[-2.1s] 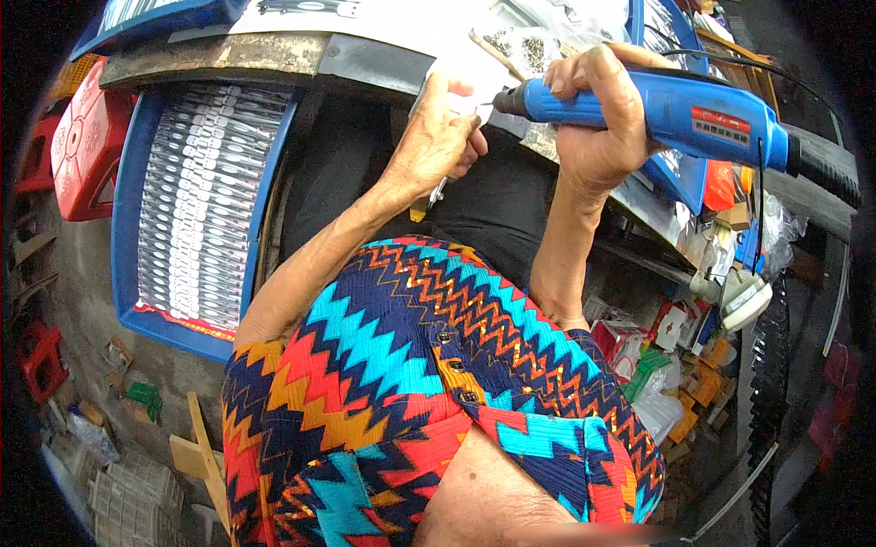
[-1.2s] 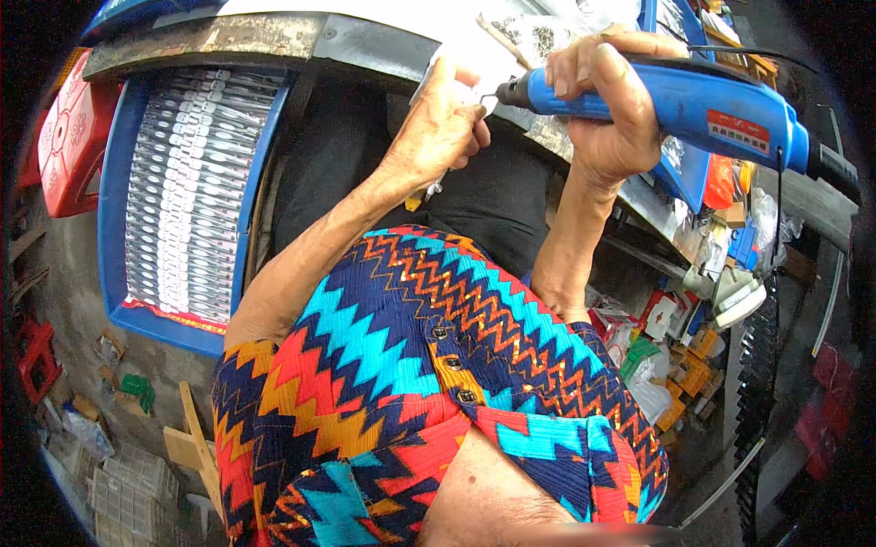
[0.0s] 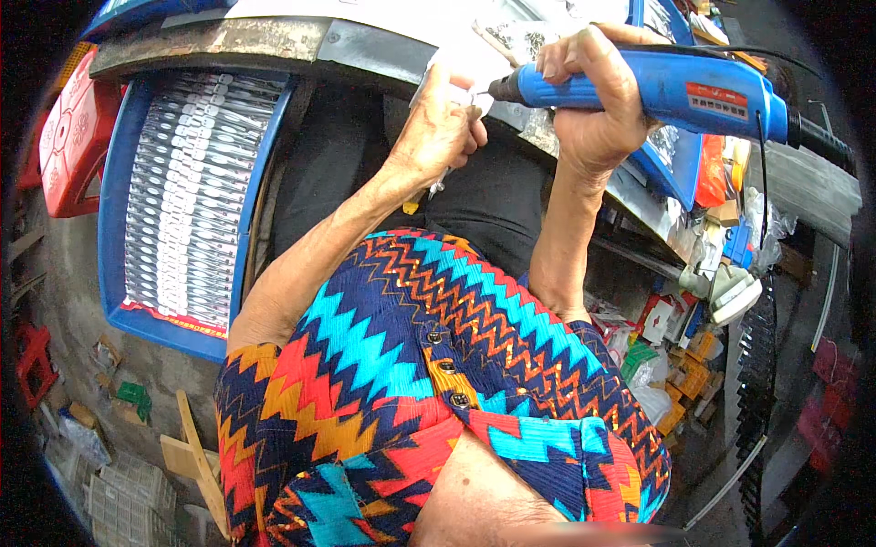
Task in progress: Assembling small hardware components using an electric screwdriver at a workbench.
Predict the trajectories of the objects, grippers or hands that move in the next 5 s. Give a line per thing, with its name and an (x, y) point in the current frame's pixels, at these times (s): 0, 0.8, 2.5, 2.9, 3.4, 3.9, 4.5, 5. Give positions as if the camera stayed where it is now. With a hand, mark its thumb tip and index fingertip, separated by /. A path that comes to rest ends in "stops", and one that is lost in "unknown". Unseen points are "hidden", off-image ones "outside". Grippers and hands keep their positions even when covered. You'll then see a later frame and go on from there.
blue electric screwdriver: (652, 88) (652, 84) (646, 99) (636, 106) (636, 128) (645, 136) (650, 131) (643, 148)
metal handle with white plastic end: (464, 112) (462, 115) (458, 114) outside outside hidden hidden hidden
left hand: (471, 106)/(467, 88) (486, 104)/(469, 83) (483, 98)/(472, 85) outside outside outside outside unknown
right hand: (596, 46)/(599, 28) (605, 44)/(599, 26) (591, 57)/(604, 40) (580, 67)/(598, 54) (564, 85)/(595, 73) (558, 112)/(601, 86) (562, 123)/(608, 81) (561, 97)/(600, 87)

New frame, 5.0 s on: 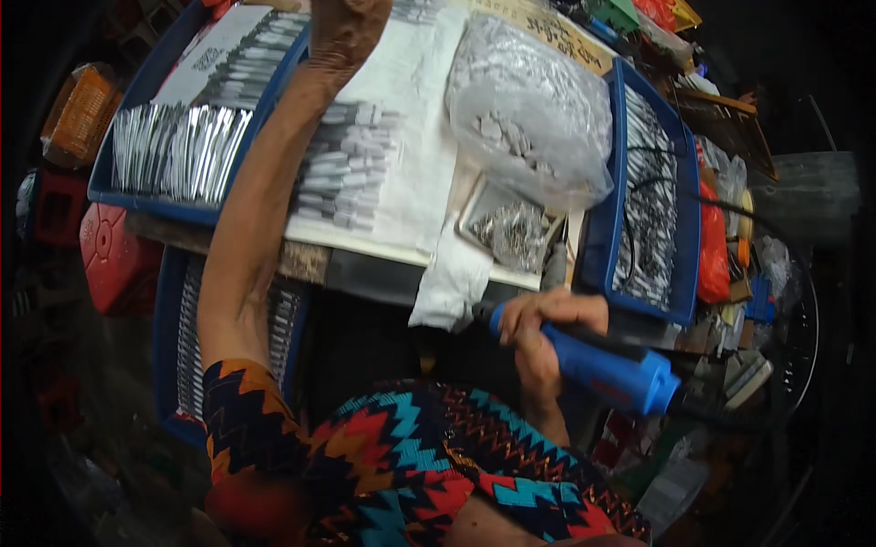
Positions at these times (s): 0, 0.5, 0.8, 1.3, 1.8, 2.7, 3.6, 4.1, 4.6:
blue electric screwdriver: (586, 358) (592, 317) (599, 321) (603, 324) (599, 323) (590, 302) (592, 311) (566, 284) (583, 285)
metal handle with white plastic end: (418, 109) (438, 300) (460, 304) (464, 303) (462, 303) (465, 298) stops
left hand: outside (442, 305)/(443, 274) (469, 309)/(468, 278) (472, 294)/(466, 274) (474, 295)/(466, 273) (476, 294)/(469, 268) stops
right hand: (521, 323)/(555, 308) (542, 283)/(560, 264) (552, 287)/(565, 268) (561, 295)/(572, 272) (559, 292)/(564, 270) (531, 276)/(542, 262) (548, 286)/(545, 265) (505, 265)/(508, 260) (519, 267)/(526, 251)

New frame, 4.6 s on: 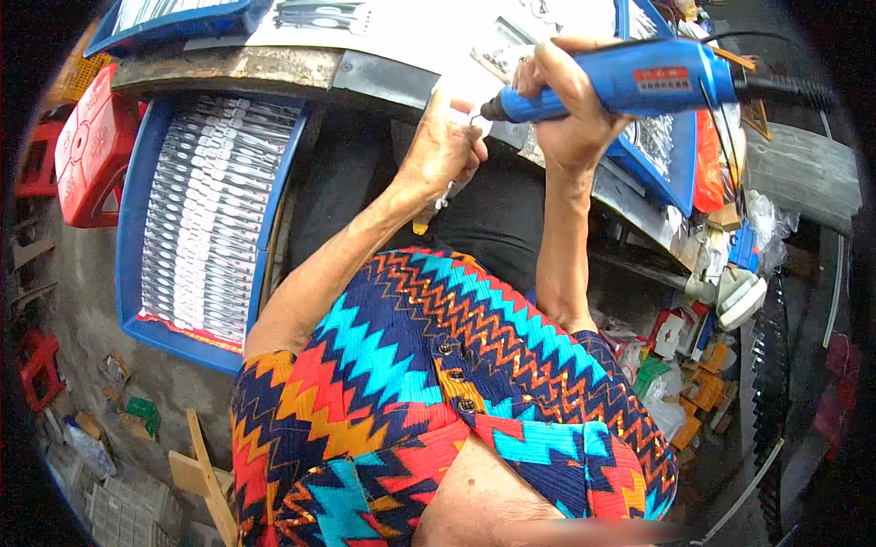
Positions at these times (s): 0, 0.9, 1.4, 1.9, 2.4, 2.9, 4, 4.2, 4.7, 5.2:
blue electric screwdriver: (612, 82) (604, 135) (604, 154) (622, 153) (622, 156) (625, 162) (616, 132) (619, 132) (634, 121) (635, 121)
metal handle with white plastic end: (464, 137) outside outside hidden hidden hidden hidden hidden hidden hidden
metal handle with white plastic end: hidden hidden hidden hidden outside outside (458, 144) stops
left hand: (481, 126)/(469, 106) outside outside outside outside outside (478, 146)/(473, 111) (475, 136)/(472, 112) (471, 131)/(464, 115) (475, 133)/(465, 116)
right hand: (543, 60)/(549, 45) (543, 96)/(569, 87) (529, 116)/(567, 107) (540, 133)/(583, 105) (549, 158)/(584, 122) (546, 150)/(586, 110) (559, 90)/(580, 78) (560, 90)/(579, 77) (582, 81)/(592, 63) (587, 85)/(592, 65)

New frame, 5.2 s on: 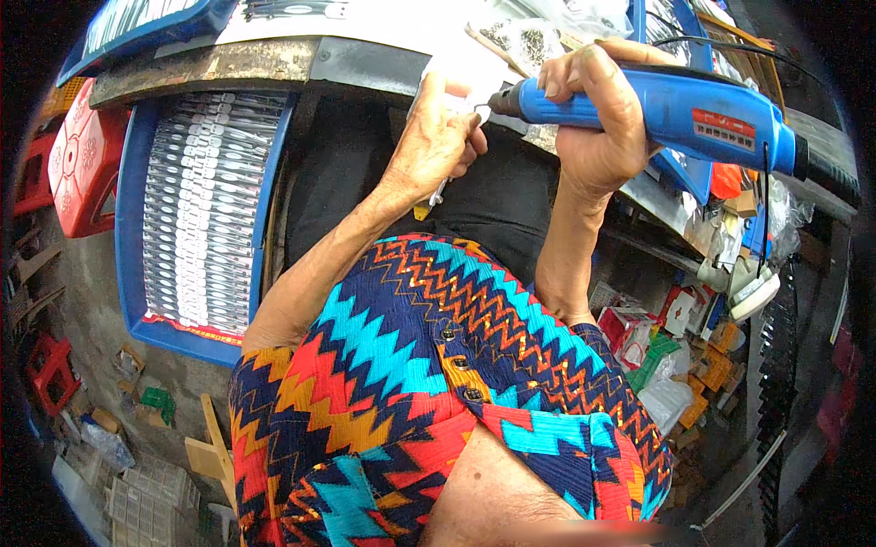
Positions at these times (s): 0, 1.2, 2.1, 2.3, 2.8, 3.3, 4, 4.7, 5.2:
blue electric screwdriver: (654, 109) (647, 92) (642, 80) (638, 77) (626, 61) (645, 87) (627, 113) (626, 125) (641, 130)
metal handle with white plastic end: (463, 127) (469, 122) (465, 123) (466, 125) (467, 120) (466, 114) outside outside hidden
left hand: (476, 114)/(465, 95) (484, 113)/(468, 84) (494, 106)/(468, 89) (490, 105)/(472, 88) (484, 104)/(470, 86) (484, 107)/(467, 85) outside outside outside
right hand: (600, 66)/(605, 43) (575, 47)/(580, 28) (581, 44)/(577, 21) (565, 43)/(564, 27) (549, 30)/(561, 11) (573, 43)/(591, 30) (565, 70)/(587, 55) (561, 81)/(588, 68) (566, 94)/(598, 79)

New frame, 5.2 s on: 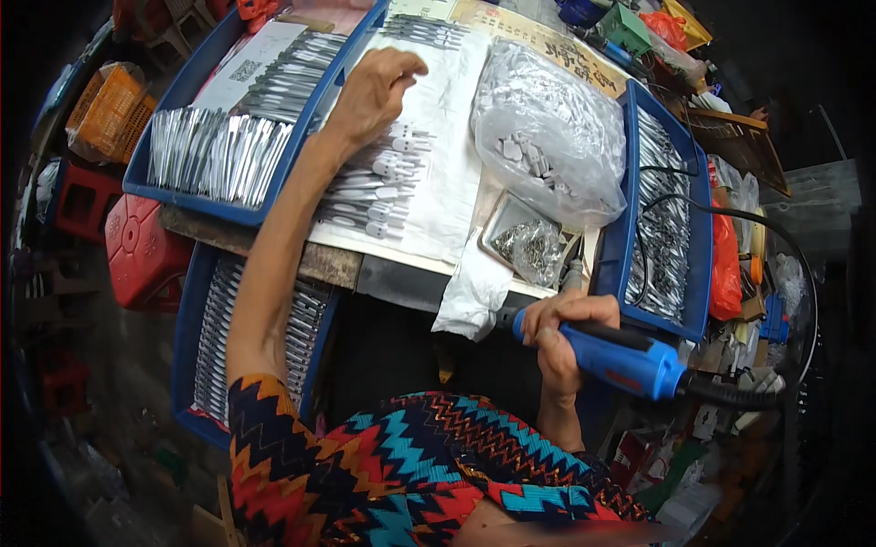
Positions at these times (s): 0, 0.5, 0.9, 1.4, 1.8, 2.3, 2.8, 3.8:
blue electric screwdriver: (597, 349) (598, 357) (602, 358) (592, 362) (601, 330) (603, 326) (619, 330) (614, 330)
metal handle with white plastic end: hidden hidden (419, 33) (427, 154) (440, 333) (476, 320) stops
left hand: (408, 78)/(418, 71) (446, 46)/(448, 46) (437, 37)/(450, 29) (426, 1)/outside (456, 325)/(455, 293) (485, 313)/(484, 293) stops
right hand: (542, 329)/(570, 308) (531, 361)/(573, 322) (537, 359)/(577, 320) (539, 323)/(570, 314) (555, 295)/(573, 282) (553, 293)/(574, 275) (578, 301)/(589, 277) (577, 301)/(582, 278)

